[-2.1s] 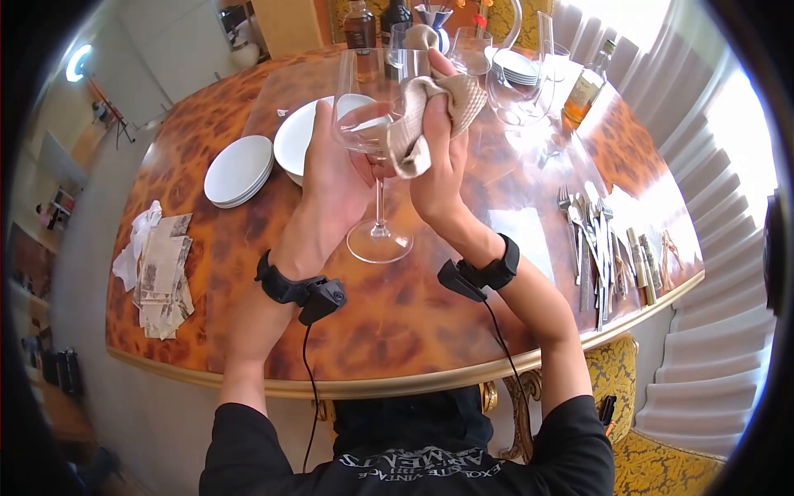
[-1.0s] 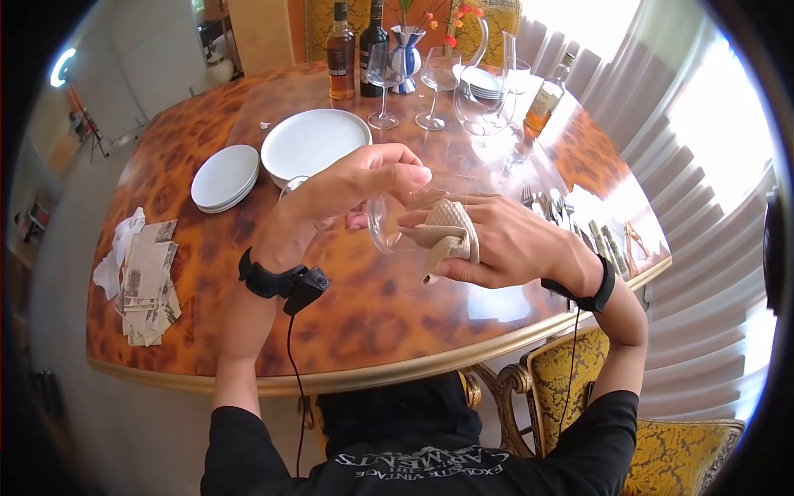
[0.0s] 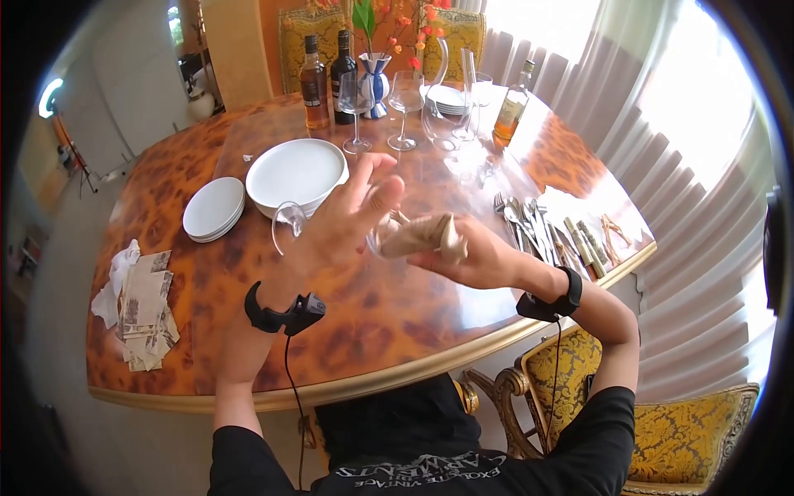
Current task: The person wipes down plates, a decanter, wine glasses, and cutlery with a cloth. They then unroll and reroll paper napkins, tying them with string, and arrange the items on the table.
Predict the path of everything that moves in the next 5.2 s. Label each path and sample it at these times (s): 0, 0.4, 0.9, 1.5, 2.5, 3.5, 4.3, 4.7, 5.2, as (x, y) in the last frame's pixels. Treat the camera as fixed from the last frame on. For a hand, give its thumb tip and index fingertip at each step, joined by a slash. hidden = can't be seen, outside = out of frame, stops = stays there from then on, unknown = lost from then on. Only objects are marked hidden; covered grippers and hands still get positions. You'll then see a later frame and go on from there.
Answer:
clear wine glass: (387, 236) (370, 270) (369, 245) (377, 293) (369, 253) (271, 147) (329, 151) (331, 159) (317, 162)
beige cloth: (422, 236) (416, 271) (417, 231) (418, 285) (423, 214) (288, 161) (311, 235) (324, 270) (332, 266)
left hand: (404, 189)/(399, 192) (396, 229)/(388, 241) (399, 274)/(389, 204) (387, 268)/(395, 268) (361, 217)/(379, 236) (285, 148)/(283, 124) (352, 163)/(305, 120) (269, 183)/(319, 111) (276, 173)/(288, 104)
right hand: (413, 268)/(391, 242) (408, 309)/(390, 279) (409, 234)/(393, 232) (417, 336)/(398, 302) (418, 218)/(407, 212) (297, 218)/(301, 188) (330, 192)/(336, 183) (339, 260)/(328, 244) (353, 256)/(341, 245)

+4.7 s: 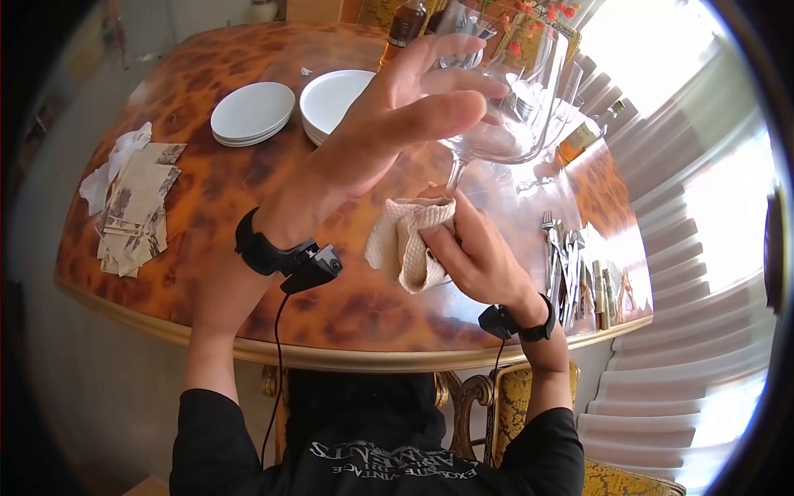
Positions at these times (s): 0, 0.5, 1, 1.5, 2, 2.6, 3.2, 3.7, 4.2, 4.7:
clear wine glass: (486, 118) (466, 111) (498, 150) (533, 190) (377, 148) (360, 111) (442, 66) (476, 34) (462, 10) (416, 18)
beige cloth: (409, 242) (416, 238) (449, 227) (470, 220) (485, 215) (362, 271) (378, 292) (378, 292) (317, 192) (272, 151)
left hand: (448, 112)/(489, 56) (492, 110)/(461, 26) (469, 111)/outside (532, 302)/(552, 63) (473, 193)/outside (418, 50)/outside (488, 110)/(449, 11) (393, 313)/(417, 249) (305, 187)/(311, 186) (266, 154)/(276, 136)
right hand: (424, 234)/(411, 207) (437, 233)/(423, 214) (519, 209)/(476, 173) (456, 234)/(443, 218) (504, 210)/(494, 203) (388, 288)/(368, 254) (451, 64)/(510, 22) (530, 26)/outside outside (409, 5)/(451, 3)

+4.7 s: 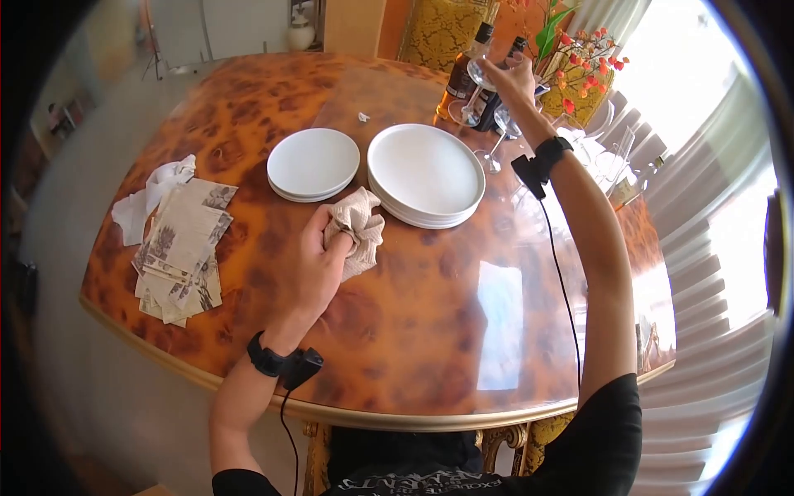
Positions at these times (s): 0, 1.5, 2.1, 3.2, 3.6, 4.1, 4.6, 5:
clear wine glass: (484, 74) (461, 94) stops
beige cloth: (356, 231) (376, 254) (400, 305) (597, 322) (594, 367) (474, 310) (486, 319) (467, 318)
left hand: (347, 231)/(357, 211) (368, 256)/(380, 244) (398, 271)/(413, 293) (476, 300)/(470, 306) (595, 362)/(592, 340) (494, 263)/(485, 271) (481, 299)/(486, 273) (455, 297)/(460, 284)
right hand: (480, 62)/(517, 60) (460, 154)/(474, 125) (417, 309)/(423, 273) (607, 317)/(582, 313) (601, 361)/(583, 358) (609, 352)/(606, 341) (591, 328)/(614, 326) (592, 327)/(613, 327)

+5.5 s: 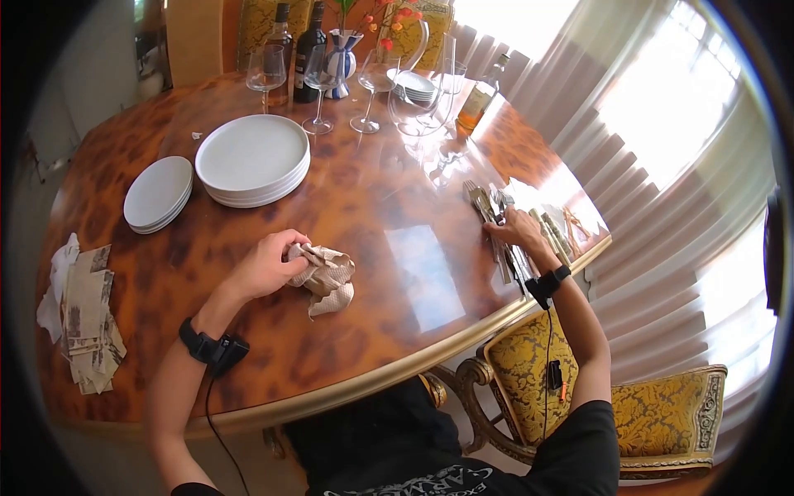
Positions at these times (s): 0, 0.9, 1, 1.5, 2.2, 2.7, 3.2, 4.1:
beige cloth: (325, 277) (321, 277) (321, 277) (320, 277) (320, 277) (318, 275) (307, 271) (297, 266)
left hand: (305, 262)/(307, 249) (302, 262)/(308, 251) (300, 259)/(309, 249) (301, 259)/(307, 249) (300, 257)/(306, 247) (301, 256)/(305, 248) (292, 253)/(294, 244) (279, 250)/(281, 243)
right hand: (486, 225)/(511, 223) (521, 265)/(534, 258) (517, 291)/(533, 278) (515, 281)/(526, 270) (512, 253)/(519, 259) (504, 238)/(514, 254) (506, 236)/(517, 247) (480, 216)/(489, 226)

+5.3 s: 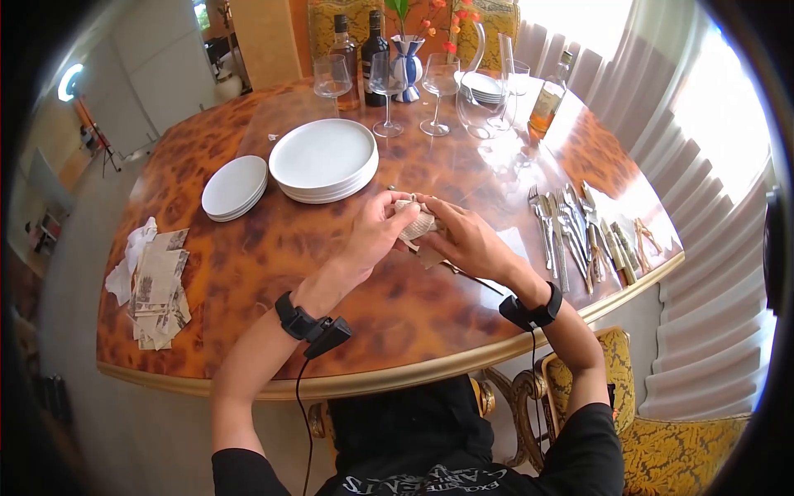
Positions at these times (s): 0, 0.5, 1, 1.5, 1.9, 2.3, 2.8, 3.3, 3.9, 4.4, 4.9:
beige cloth: (418, 226) (505, 249) (491, 239) (423, 212) (341, 179) (346, 170) (363, 166) (332, 209) (383, 149) (350, 200) (353, 186)
silver table knife: hidden (445, 259) (427, 264) (356, 234) (333, 191) (343, 213) (356, 223) (341, 238) (343, 222) (338, 226) (334, 222)
left hand: (413, 205)/(415, 201) (477, 281)/(478, 274) (438, 286)/(436, 282) (333, 234)/(360, 235) (333, 220)/(331, 211) (340, 233)/(350, 242) (354, 245)/(347, 272) (333, 237)/(359, 254) (332, 229)/(361, 238) (332, 233)/(356, 235) (328, 233)/(350, 236)
right hand: (426, 236)/(422, 197) (510, 245)/(509, 245) (497, 231)/(491, 232) (428, 202)/(423, 204) (362, 191)/(360, 173) (362, 182)/(347, 156) (381, 175)/(365, 155) (353, 232)/(318, 210) (402, 159)/(390, 133) (373, 213)/(349, 194) (373, 205)/(343, 189)

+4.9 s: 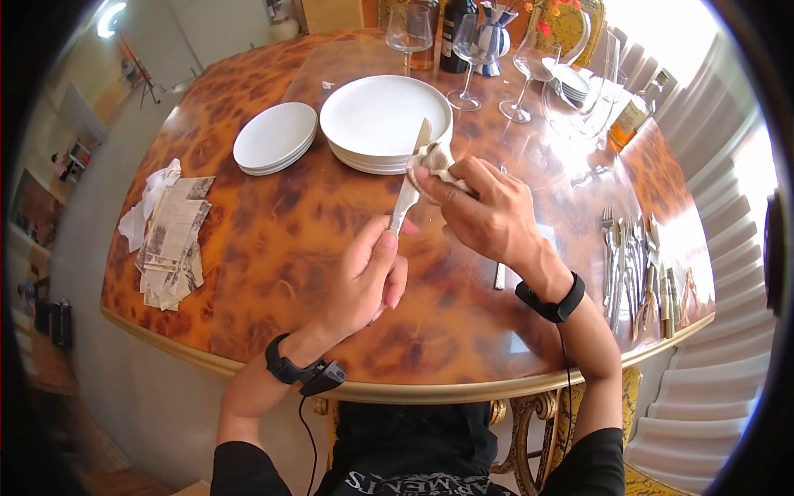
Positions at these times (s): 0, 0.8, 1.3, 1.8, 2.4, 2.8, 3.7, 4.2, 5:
beige cloth: (433, 171) (431, 192) (529, 130) (503, 99) (450, 172) (451, 203) (619, 292) (578, 288) (519, 307)
silver table knife: (399, 213) (400, 218) (418, 207) (483, 63) (472, 111) (484, 112) (265, 262) (261, 278) (255, 290)
silver table knife: (511, 253) (511, 253) (511, 253) (511, 253) (511, 253) (511, 253) (511, 253) (511, 253) (483, 250)
left hand: (390, 229)/(415, 234) (395, 238)/(414, 247) (412, 198)/(435, 206) (452, 89)/(466, 76) (435, 93)/(457, 111) (433, 84)/(479, 112) (254, 269)/(254, 252) (258, 272)/(254, 250) (487, 271)/(482, 284)
right hand: (452, 200)/(421, 174) (443, 217)/(419, 180) (550, 119)/(539, 78) (527, 120)/(497, 97) (459, 168)/(443, 155) (466, 162)/(413, 190) (627, 282)/(612, 286) (587, 285)/(586, 280) (507, 297)/(508, 291)

